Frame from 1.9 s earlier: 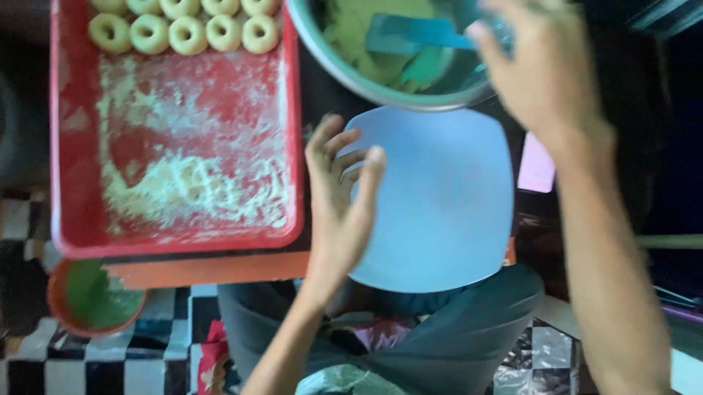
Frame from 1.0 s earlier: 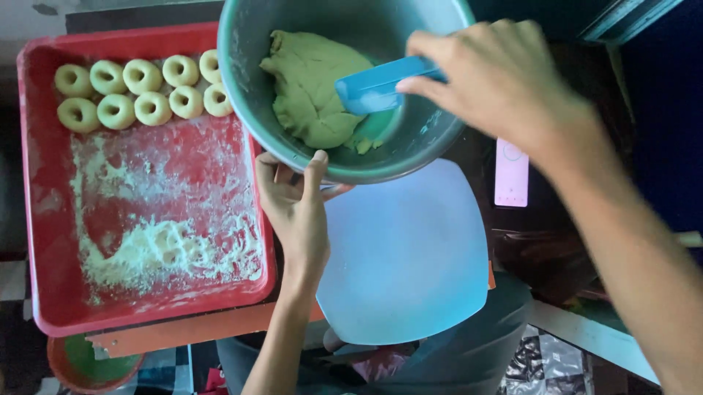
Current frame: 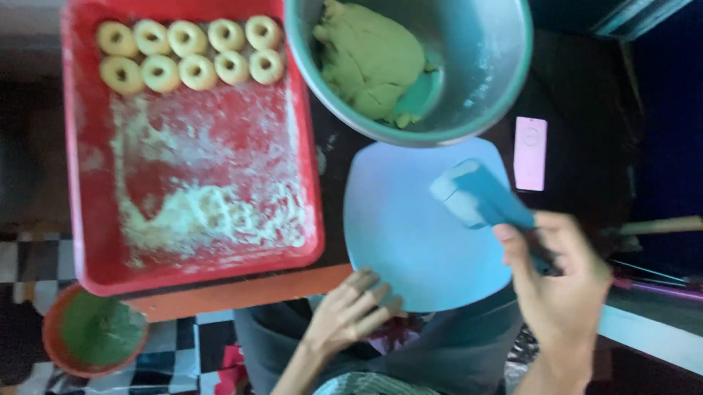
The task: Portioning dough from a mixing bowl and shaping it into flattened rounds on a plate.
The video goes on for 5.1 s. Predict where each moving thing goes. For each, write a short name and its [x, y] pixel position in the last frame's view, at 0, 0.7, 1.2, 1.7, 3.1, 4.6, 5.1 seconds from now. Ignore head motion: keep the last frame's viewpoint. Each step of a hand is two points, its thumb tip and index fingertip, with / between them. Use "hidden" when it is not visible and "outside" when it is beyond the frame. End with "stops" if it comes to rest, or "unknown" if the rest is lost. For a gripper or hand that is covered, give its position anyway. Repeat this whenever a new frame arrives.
blue spatula: [514, 219] [420, 326] [338, 353] [330, 363] [439, 50] [419, 68] [397, 71]
large dough lump: [368, 60] [368, 60] [368, 60] [368, 60] [368, 60] [349, 51] [348, 49]
left hand: [403, 311]/[397, 299] [473, 335]/[495, 313] [373, 351]/[424, 356] [355, 366]/[408, 374] [394, 148]/[326, 119] [396, 127]/[301, 92] [397, 127]/[301, 92]
right hand: [501, 233]/[520, 222] [436, 348]/[443, 345] [374, 333]/[422, 329] [380, 349]/[414, 333] [443, 50]/[465, 43] [381, 68]/[351, 42] [356, 61]/[337, 59]

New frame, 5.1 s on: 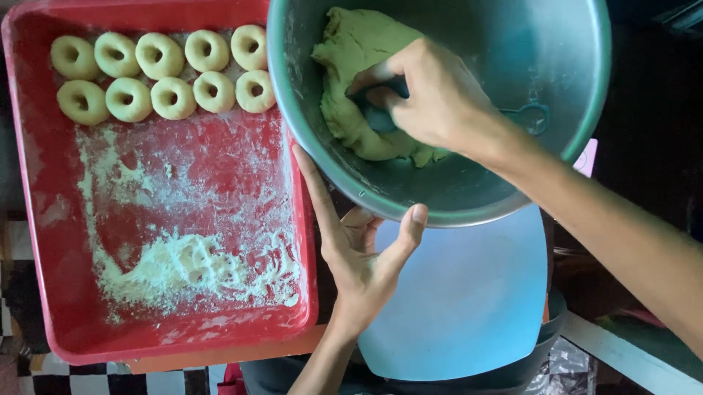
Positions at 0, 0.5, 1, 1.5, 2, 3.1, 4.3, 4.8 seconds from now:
blue spatula: [423, 108] [406, 112] [406, 125] [401, 113] [385, 106] [387, 117] [420, 57] [465, 55]
metal mixing bowl: [437, 90] [431, 93] [430, 100] [428, 106] [429, 110] [430, 124] [439, 122] [451, 126]
large dough lump: [362, 79] [362, 73] [362, 72] [366, 69] [357, 78] [361, 91] [385, 102] [381, 105]
left hand: [417, 210]/[296, 155] [416, 206]/[295, 153] [413, 208]/[293, 156] [411, 207]/[291, 157] [409, 207]/[289, 158] [411, 207]/[292, 156] [409, 198]/[290, 152] [410, 200]/[289, 153]
right hand: [372, 95]/[348, 91] [364, 106]/[344, 99] [358, 115]/[341, 105] [355, 104]/[337, 88] [364, 104]/[347, 87] [343, 95]/[325, 83] [401, 13]/[403, 61] [443, 28]/[528, 90]

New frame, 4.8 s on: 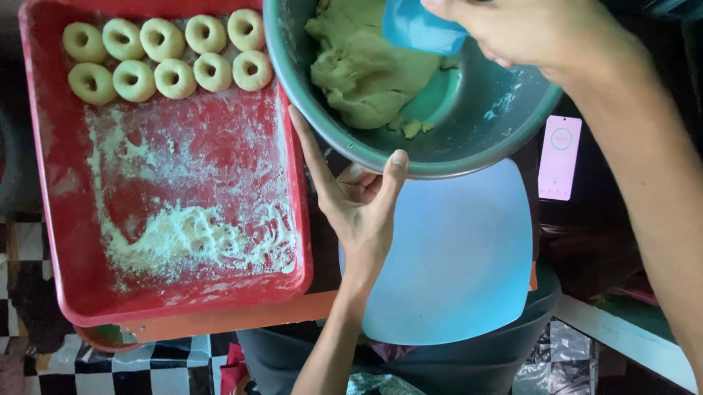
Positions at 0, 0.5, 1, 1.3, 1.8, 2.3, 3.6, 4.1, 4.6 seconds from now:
blue spatula: [445, 22] [453, 25] [465, 39] [460, 26] [439, 8] [532, 47] [411, 69] [379, 66] [377, 65]
metal mixing bowl: [423, 60] [420, 60] [421, 62] [427, 63] [426, 53] [419, 61] [435, 38] [425, 42] [427, 47]
small dough piece: hidden hidden hidden hidden [371, 8] [497, 87] [419, 254] stops
large dough lump: [368, 64] [366, 62] [357, 65] [358, 65] [377, 65] [377, 65] [372, 56] [366, 47] [362, 45]
left hand: [397, 152]/[286, 115] [399, 150]/[288, 115] [399, 152]/[289, 115] [402, 152]/[289, 115] [400, 152]/[290, 113] [403, 154]/[291, 110] [400, 160]/[306, 120] stops
right hand: outside/[503, 50] [408, 16]/[406, 1] [350, 33]/[394, 53] [362, 37]/[403, 40] outside/[428, 3] [538, 129]/[574, 117] [364, 46]/[353, 45] [343, 58]/[332, 45] [336, 47]/[325, 44]

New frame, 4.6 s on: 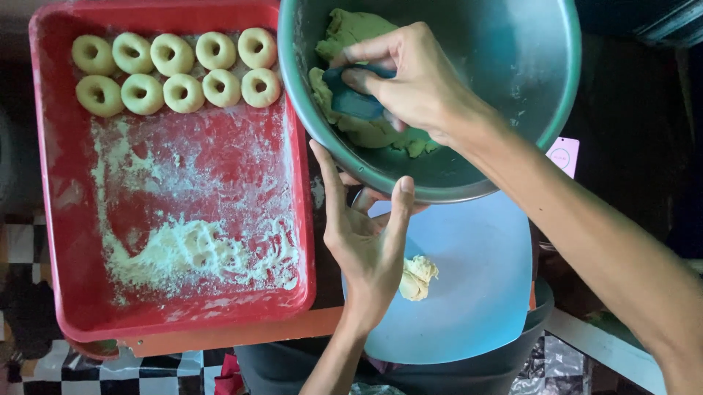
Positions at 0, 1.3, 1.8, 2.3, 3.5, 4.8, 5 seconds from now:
blue spatula: [379, 93] [382, 113] [367, 101] [388, 100] [519, 311] [411, 88] [411, 88]
small dough piece: [416, 278] [416, 278] [416, 278] [416, 278] [421, 291] [412, 339] [399, 329]
large dough lump: [365, 77] [360, 76] [362, 79] [362, 86] [376, 91] stops
left hand: [405, 186]/[309, 146] [403, 187]/[306, 145] [402, 185]/[305, 148] [400, 186]/[305, 150] [426, 320]/[412, 284] [408, 332]/[416, 331] [396, 335]/[404, 313]
right hand: [339, 75]/[329, 72] [347, 101]/[328, 92] [313, 110]/[331, 82] [332, 85]/[335, 69] [434, 297]/[455, 283] [580, 304]/[565, 286] [513, 325]/[528, 305]

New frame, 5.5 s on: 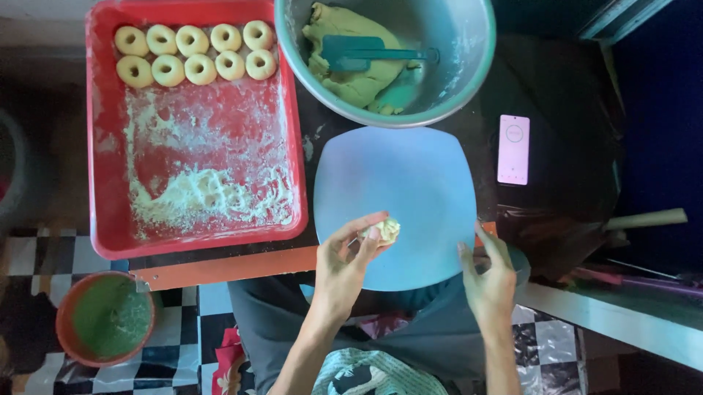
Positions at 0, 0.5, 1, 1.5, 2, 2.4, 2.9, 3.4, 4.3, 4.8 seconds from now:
small dough piece: [384, 232] [385, 223] [409, 247] [389, 262] [441, 243] [413, 231] [379, 263] [380, 270] [388, 280] [388, 249]
left hand: [377, 231]/[387, 217] [389, 230]/[381, 200] [405, 268]/[395, 238] [388, 267]/[391, 249] [422, 257]/[422, 240] [399, 243]/[394, 237] [372, 272]/[371, 243] [376, 280]/[387, 257] [384, 287]/[376, 263] [376, 250]/[380, 236]
right hand: [463, 249]/[478, 225] [414, 219]/[405, 193] [406, 258]/[414, 243] [397, 291]/[410, 260] [443, 256]/[446, 242] [416, 259]/[422, 241] [388, 281]/[398, 266] [387, 293]/[402, 258] [400, 288]/[392, 265] [396, 261]/[389, 233]

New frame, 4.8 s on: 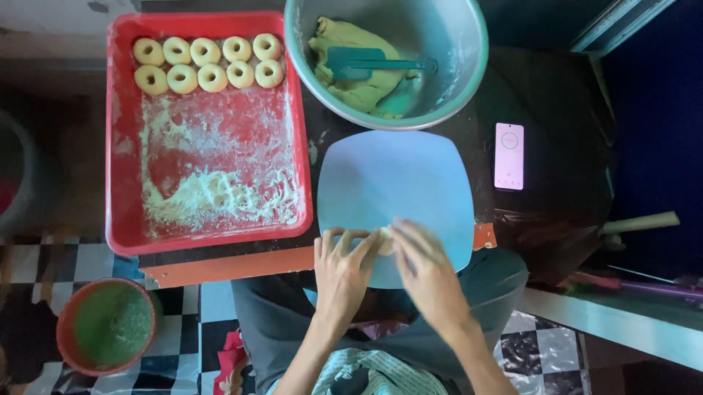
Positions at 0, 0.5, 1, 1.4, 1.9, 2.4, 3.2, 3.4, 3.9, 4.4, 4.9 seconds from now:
small dough piece: [384, 241] [379, 226] [381, 229] [382, 232] [384, 235] [398, 265] [376, 223] hidden hidden hidden [388, 236]
left hand: [373, 244]/[377, 230] [366, 266]/[359, 258] [390, 283]/[373, 266] [393, 287]/[374, 265] [390, 284]/[372, 268] [392, 289]/[372, 269] [384, 279]/[367, 273] [399, 295]/[371, 266] [395, 290]/[373, 264] [393, 287]/[373, 264] [383, 285]/[373, 266]
right hand: [392, 254]/[386, 227] [358, 252]/[372, 209] [332, 195]/[343, 142] [339, 200]/[355, 149] [366, 260]/[373, 207] [392, 325]/[396, 263] [353, 247]/[368, 190] [342, 213]/[353, 158] [321, 190]/[328, 128] [350, 237]/[365, 177] [371, 285]/[383, 218]

